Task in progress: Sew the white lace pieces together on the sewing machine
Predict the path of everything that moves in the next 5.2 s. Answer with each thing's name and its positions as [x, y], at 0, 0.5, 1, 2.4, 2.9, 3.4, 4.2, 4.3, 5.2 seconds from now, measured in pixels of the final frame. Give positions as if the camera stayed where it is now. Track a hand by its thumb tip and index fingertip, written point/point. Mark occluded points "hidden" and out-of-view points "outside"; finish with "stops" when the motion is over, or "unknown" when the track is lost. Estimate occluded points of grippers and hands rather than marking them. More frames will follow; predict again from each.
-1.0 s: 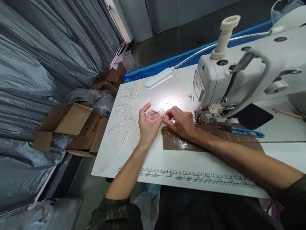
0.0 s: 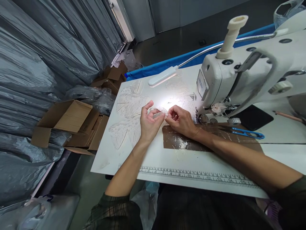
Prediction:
white lace piece: [162, 114] [163, 119] [164, 118] [162, 123] [165, 117] [164, 117] [164, 121] [169, 124] [203, 154]
left hand: [167, 115]/[155, 104] [173, 123]/[163, 106] [166, 118]/[164, 109] [165, 116]/[161, 109] [162, 111]/[156, 106] [162, 111]/[156, 106] [163, 110]/[158, 106] [171, 117]/[163, 108] [203, 145]/[206, 142]
right hand: [167, 117]/[170, 118] [168, 114]/[170, 117] [168, 119]/[173, 120] [168, 117]/[164, 114] [172, 112]/[172, 114] [166, 114]/[164, 111] [170, 106]/[171, 112] [170, 107]/[172, 111] [227, 146]/[231, 150]

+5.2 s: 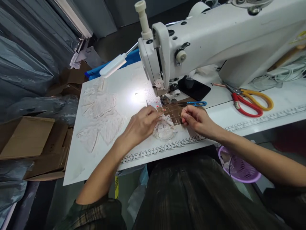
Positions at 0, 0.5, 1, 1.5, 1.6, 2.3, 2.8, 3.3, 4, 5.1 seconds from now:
white lace piece: [165, 128] [172, 127] [162, 131] [151, 131] [152, 131] [157, 128] [159, 122] [157, 123] [160, 125] [159, 125]
left hand: [163, 122]/[167, 118] [167, 124]/[162, 123] [149, 125]/[149, 125] [158, 127]/[152, 123] [157, 128]/[150, 125] [157, 114]/[153, 109] [162, 115]/[154, 102] [159, 121]/[158, 106] [162, 123]/[159, 106] [163, 122]/[159, 106]
right hand: [180, 117]/[184, 119] [188, 129]/[189, 129] [180, 129]/[181, 135] [164, 132]/[155, 115] [159, 133]/[156, 128] [159, 122]/[163, 123] [158, 116]/[164, 119] [164, 113]/[167, 113] [162, 122]/[163, 123] [164, 117]/[164, 119]

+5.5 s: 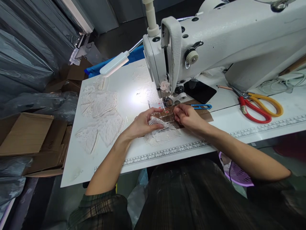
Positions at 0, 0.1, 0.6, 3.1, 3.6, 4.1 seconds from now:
white lace piece: [162, 128] [162, 127] [154, 125] [151, 125] stops
left hand: [166, 127]/[164, 112] [166, 128]/[164, 113] [154, 114]/[153, 116] [191, 157]/[200, 159] unknown
right hand: [170, 111]/[175, 115] [170, 106]/[176, 113] [200, 138]/[208, 144] outside unknown

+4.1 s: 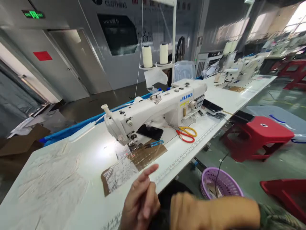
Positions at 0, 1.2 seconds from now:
left hand: [151, 177]/[160, 170] [125, 206]/[126, 203]
right hand: [168, 197]/outside [110, 189]/[112, 198]

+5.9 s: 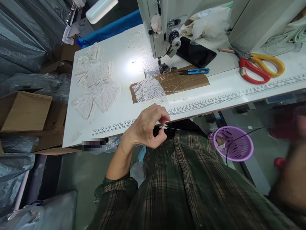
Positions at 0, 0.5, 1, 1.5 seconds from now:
small metal bobbin: [164, 127] [165, 127] [171, 122] [175, 124]
white thread strand: [206, 130] [211, 127] [206, 135] [191, 130]
left hand: [160, 130]/[168, 126] [162, 130]/[170, 126] [168, 125]/[178, 121] [171, 127]/[183, 123]

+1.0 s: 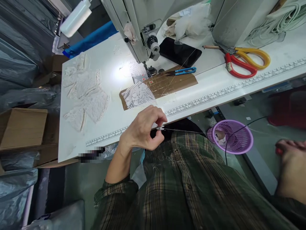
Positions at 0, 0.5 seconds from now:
white thread strand: [201, 134] [182, 133]
right hand: outside [194, 139]/[198, 149]

